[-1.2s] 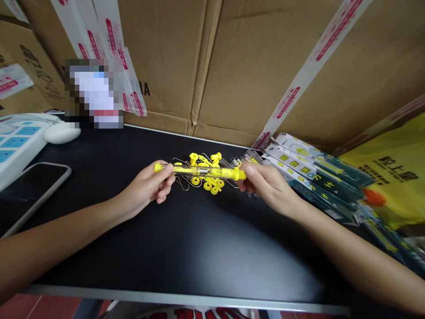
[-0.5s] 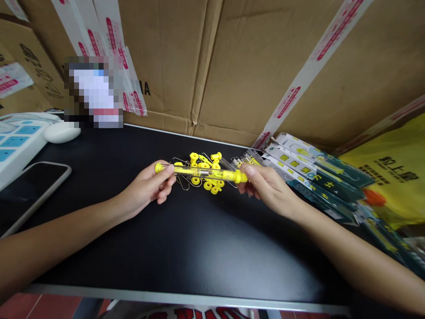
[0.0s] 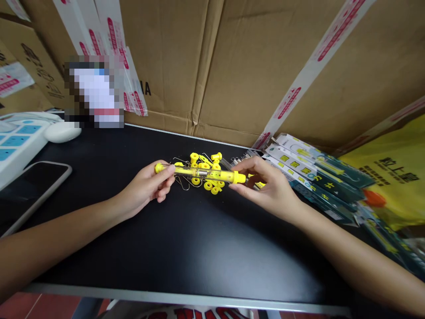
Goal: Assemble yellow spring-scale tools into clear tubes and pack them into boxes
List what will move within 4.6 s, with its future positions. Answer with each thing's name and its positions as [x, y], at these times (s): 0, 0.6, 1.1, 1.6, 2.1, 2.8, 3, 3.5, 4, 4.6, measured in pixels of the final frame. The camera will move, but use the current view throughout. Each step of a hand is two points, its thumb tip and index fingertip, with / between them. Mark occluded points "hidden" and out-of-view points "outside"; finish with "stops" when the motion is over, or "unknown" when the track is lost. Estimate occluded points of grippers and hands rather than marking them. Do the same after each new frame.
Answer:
right hand: [231, 186]/[234, 173] [233, 186]/[235, 170] [238, 184]/[242, 174] [237, 184]/[240, 174] [235, 187]/[242, 172] [237, 187]/[238, 175] [238, 186]/[240, 179] [234, 188]/[235, 182] [233, 186]/[236, 178] [234, 186]/[237, 178]

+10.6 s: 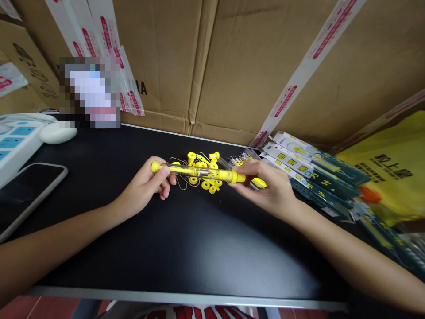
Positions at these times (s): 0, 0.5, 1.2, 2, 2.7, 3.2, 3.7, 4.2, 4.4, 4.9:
right hand: [233, 185]/[233, 176] [232, 188]/[233, 178] [233, 182]/[234, 175] [234, 181]/[233, 176] [232, 187]/[232, 179] [233, 185]/[233, 177] [234, 184]/[233, 177] [231, 188]/[231, 182] [231, 188]/[230, 184] [230, 191]/[230, 186]

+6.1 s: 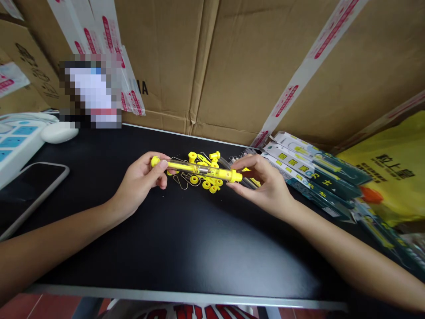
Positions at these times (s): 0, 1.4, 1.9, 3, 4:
yellow spring scale in clear tube: [197, 169] [196, 171] [194, 173] [196, 176] [209, 174]
left hand: [171, 160]/[170, 160] [168, 164]/[168, 164] [169, 167]/[163, 170] [173, 169]/[165, 172] [185, 184]/[191, 192]
right hand: [230, 185]/[233, 172] [230, 188]/[235, 178] [227, 187]/[230, 179] [228, 192]/[230, 182] [243, 168]/[240, 156]

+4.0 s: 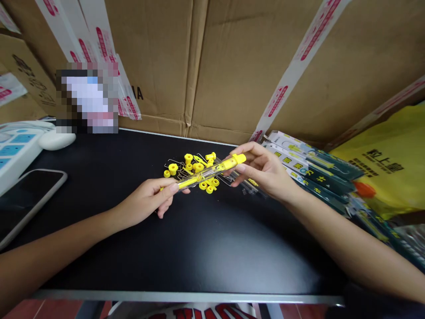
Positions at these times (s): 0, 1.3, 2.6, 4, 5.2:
yellow spring scale in clear tube: [204, 175] [166, 192] [173, 200] [184, 217] [187, 215]
small metal ring: hidden hidden [226, 177] [219, 182] [225, 175]
left hand: [180, 185]/[188, 193] [177, 178]/[178, 169] [192, 175]/[190, 177] [216, 183]/[207, 191] [215, 179]/[214, 190]
right hand: [235, 168]/[233, 156] [230, 178]/[231, 180] [228, 171]/[234, 176] [218, 182]/[232, 192] [217, 184]/[224, 184]

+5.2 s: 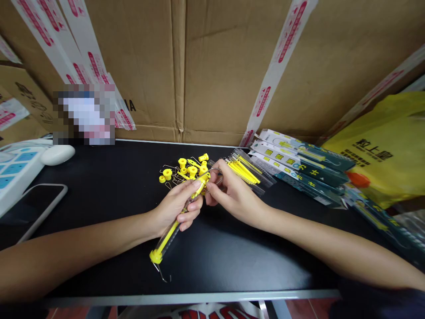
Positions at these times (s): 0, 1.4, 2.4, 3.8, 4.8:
yellow spring scale in clear tube: [180, 217] [185, 198] [212, 186] [247, 154] [200, 193]
left hand: [204, 180]/[206, 191] [200, 177]/[197, 179] [215, 200]/[218, 191] [226, 222]/[223, 201] [205, 183]/[211, 174]
right hand: [207, 185]/[213, 185] [208, 181]/[214, 171] [221, 158]/[212, 160] [267, 111]/[246, 124] [253, 125]/[237, 126]

